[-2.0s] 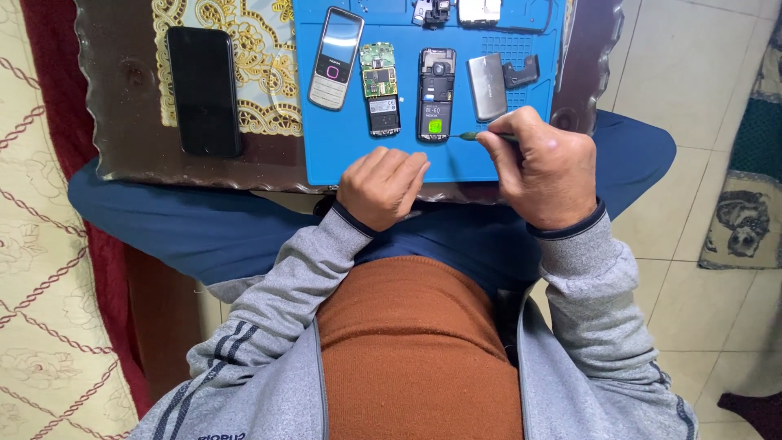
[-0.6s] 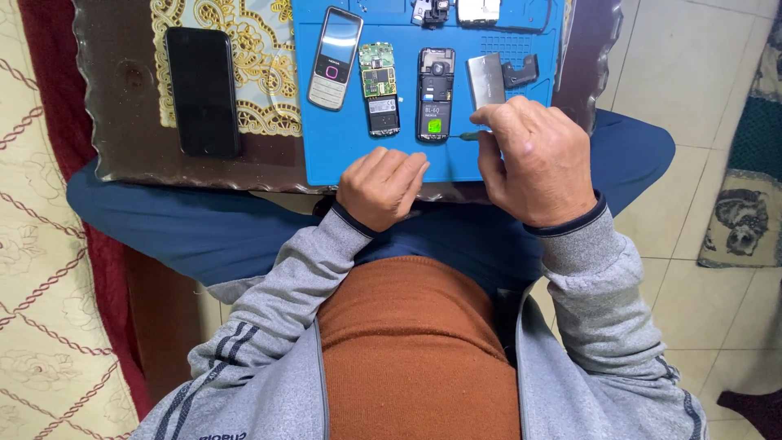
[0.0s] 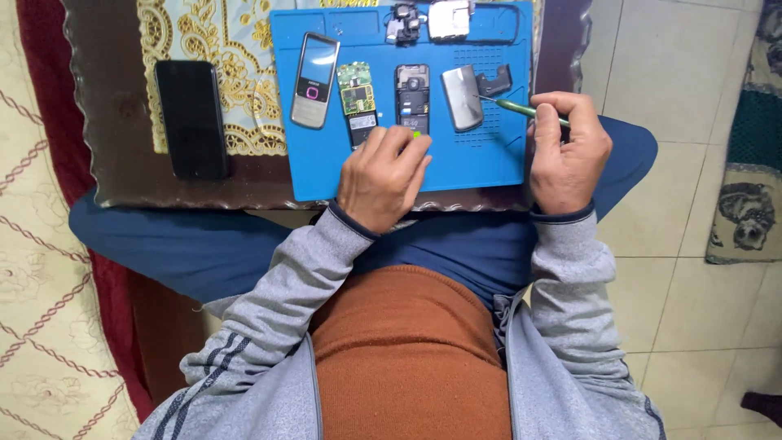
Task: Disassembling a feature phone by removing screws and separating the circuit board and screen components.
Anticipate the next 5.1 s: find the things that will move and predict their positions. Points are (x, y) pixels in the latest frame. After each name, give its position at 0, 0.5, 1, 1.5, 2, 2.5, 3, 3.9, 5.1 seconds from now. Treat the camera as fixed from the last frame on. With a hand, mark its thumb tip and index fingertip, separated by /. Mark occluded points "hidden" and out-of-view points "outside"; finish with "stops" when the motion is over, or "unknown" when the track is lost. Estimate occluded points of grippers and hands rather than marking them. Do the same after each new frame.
green screwdriver: (518, 109) (537, 99) (548, 97) (537, 100) (530, 102) (546, 119) (450, 167) (416, 162) hidden
left hand: (425, 149)/(426, 139) (479, 118)/(492, 73) (483, 115)/(483, 76) (470, 121)/(474, 79) (484, 121)/(486, 77) (464, 162)/(466, 139) (397, 182)/(407, 163) stops
right hand: (545, 104)/(532, 102) (554, 100)/(552, 97) (566, 101)/(562, 95) (554, 101)/(551, 97) (546, 101)/(543, 98) (563, 117)/(557, 116) (457, 169)/(457, 161) (423, 170)/(427, 159) (411, 149)/(403, 129)

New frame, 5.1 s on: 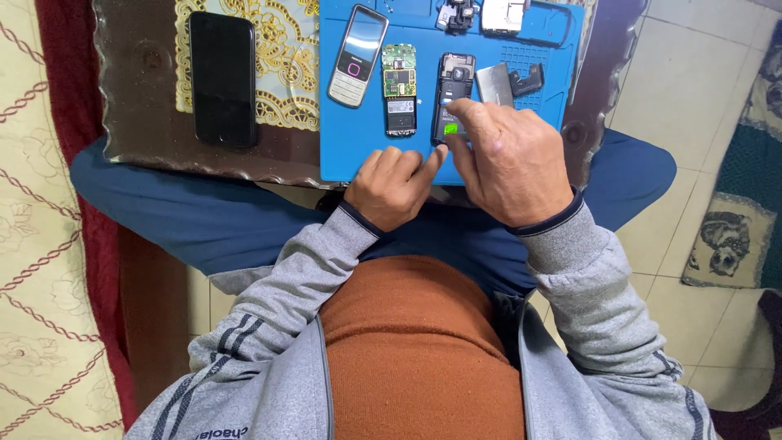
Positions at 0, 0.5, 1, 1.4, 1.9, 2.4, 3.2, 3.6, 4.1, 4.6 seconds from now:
left hand: (429, 163)/(441, 145) (426, 163)/(438, 151) (425, 162)/(438, 149) (428, 164)/(437, 151) (427, 162)/(439, 148) (426, 164)/(438, 148) (408, 130)/(404, 114) (393, 116)/(398, 111) (400, 138)/(412, 132) (403, 137)/(410, 132)
right hand: (457, 131)/(452, 109) (469, 139)/(446, 104) (467, 133)/(453, 89) (474, 131)/(451, 91) (472, 144)/(446, 90) (474, 135)/(450, 91) (471, 132)/(459, 90) (470, 135)/(458, 91) (480, 131)/(454, 90) (476, 140)/(460, 87)

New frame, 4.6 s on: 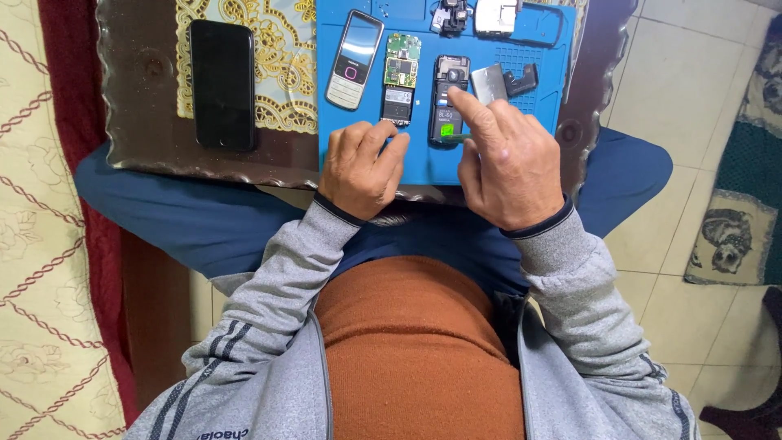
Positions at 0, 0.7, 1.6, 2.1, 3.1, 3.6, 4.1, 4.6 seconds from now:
green screwdriver: (458, 138) (462, 139) (523, 158) (529, 164) (542, 168) (532, 158) (480, 150) (469, 149)
green phone circuit board: (400, 79) (400, 79) (409, 58) (408, 47) (409, 79) stops
left hand: (399, 139)/(407, 134) (404, 136)/(405, 133) (416, 94)/(421, 101) (411, 101)/(418, 90) (528, 74)/(522, 78) (436, 158)/(439, 152) (429, 160)/(430, 158) (426, 163)/(428, 161)
right hand: (471, 141)/(454, 89) (478, 141)/(460, 91) (543, 167)/(547, 116) (543, 173)/(552, 124) (552, 176)/(564, 132) (540, 162)/(539, 145) (488, 153)/(485, 150) (479, 154)/(476, 149)

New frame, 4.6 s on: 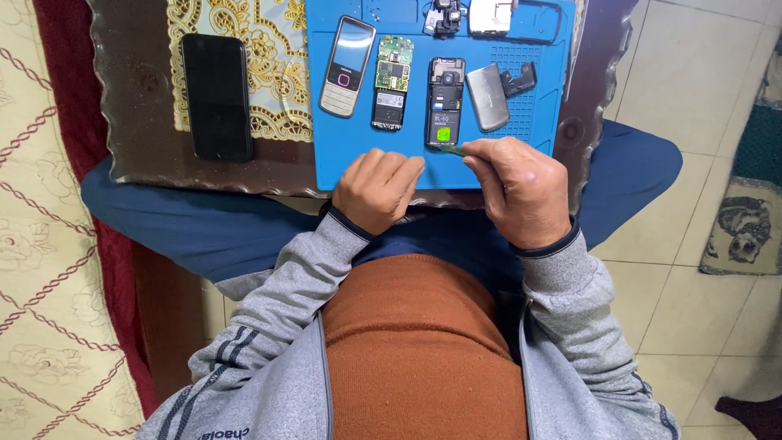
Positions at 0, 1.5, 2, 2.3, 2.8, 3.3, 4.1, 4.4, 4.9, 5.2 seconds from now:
green screwdriver: (456, 149) (447, 148) (459, 148) (500, 148) (511, 163) (467, 148) (456, 146) (454, 145) stops
left hand: (415, 164)/(417, 162) (424, 148)/(423, 141) (423, 137)/(423, 140) (426, 130)/(420, 135) (426, 126)/(415, 128) (424, 145)/(416, 136) stops
right hand: (466, 154)/(463, 149) (463, 150)/(440, 114) (476, 145)/(455, 117) (524, 144)/(512, 111) (531, 160)/(522, 139) (476, 150)/(475, 146) (469, 150)/(471, 147) (444, 144)/(456, 145) (457, 139)/(444, 116) (459, 143)/(445, 112)

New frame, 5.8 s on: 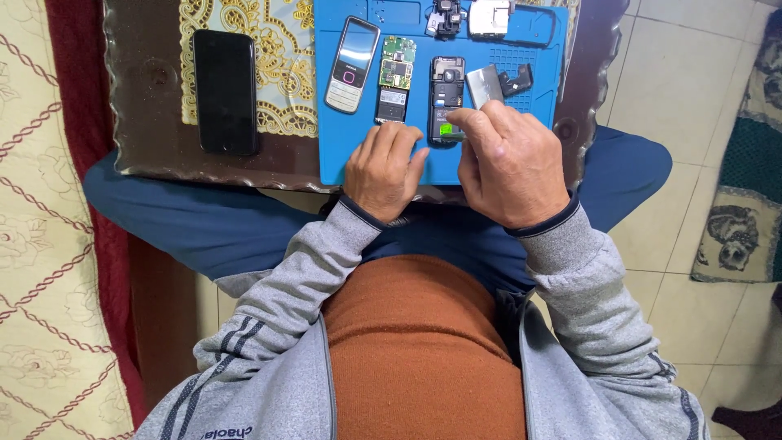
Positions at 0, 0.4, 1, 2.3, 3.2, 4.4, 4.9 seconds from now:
green screwdriver: (457, 136) (482, 139) (529, 155) (516, 155) (469, 149) (461, 141) (458, 136)
left hand: (428, 146)/(419, 136) (422, 136)/(426, 138) (421, 131)/(424, 136) (429, 130)/(430, 137) (422, 153)/(416, 151) (426, 148)/(423, 145) (427, 147)/(422, 145)
right hand: (469, 142)/(455, 116) (497, 148)/(480, 124) (540, 163)/(528, 148) (524, 160)/(517, 153) (476, 153)/(476, 149) (448, 144)/(461, 134) (442, 142)/(457, 132)

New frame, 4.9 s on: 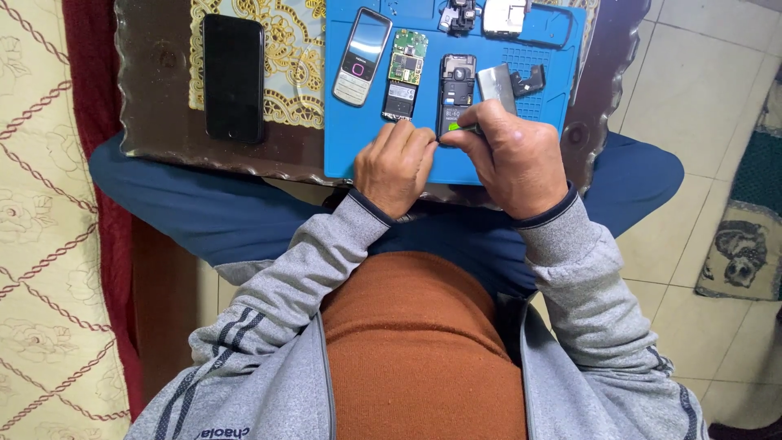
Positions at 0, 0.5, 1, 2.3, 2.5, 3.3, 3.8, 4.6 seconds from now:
green screwdriver: (464, 128) (464, 131) (465, 139) (499, 152) (497, 152) (530, 167) (530, 167) hidden
left hand: (432, 139)/(428, 138) (432, 139)/(426, 137) (434, 138)/(429, 132) (427, 141)/(422, 130) (425, 142)/(422, 131) (413, 143)/(414, 144) stops
right hand: (448, 134)/(463, 125) (460, 130)/(464, 124) (485, 135)/(475, 127) (516, 159)/(509, 148) (510, 161)/(509, 148) (433, 141)/(441, 146) (449, 138)/(451, 135) (459, 154)/(475, 129)

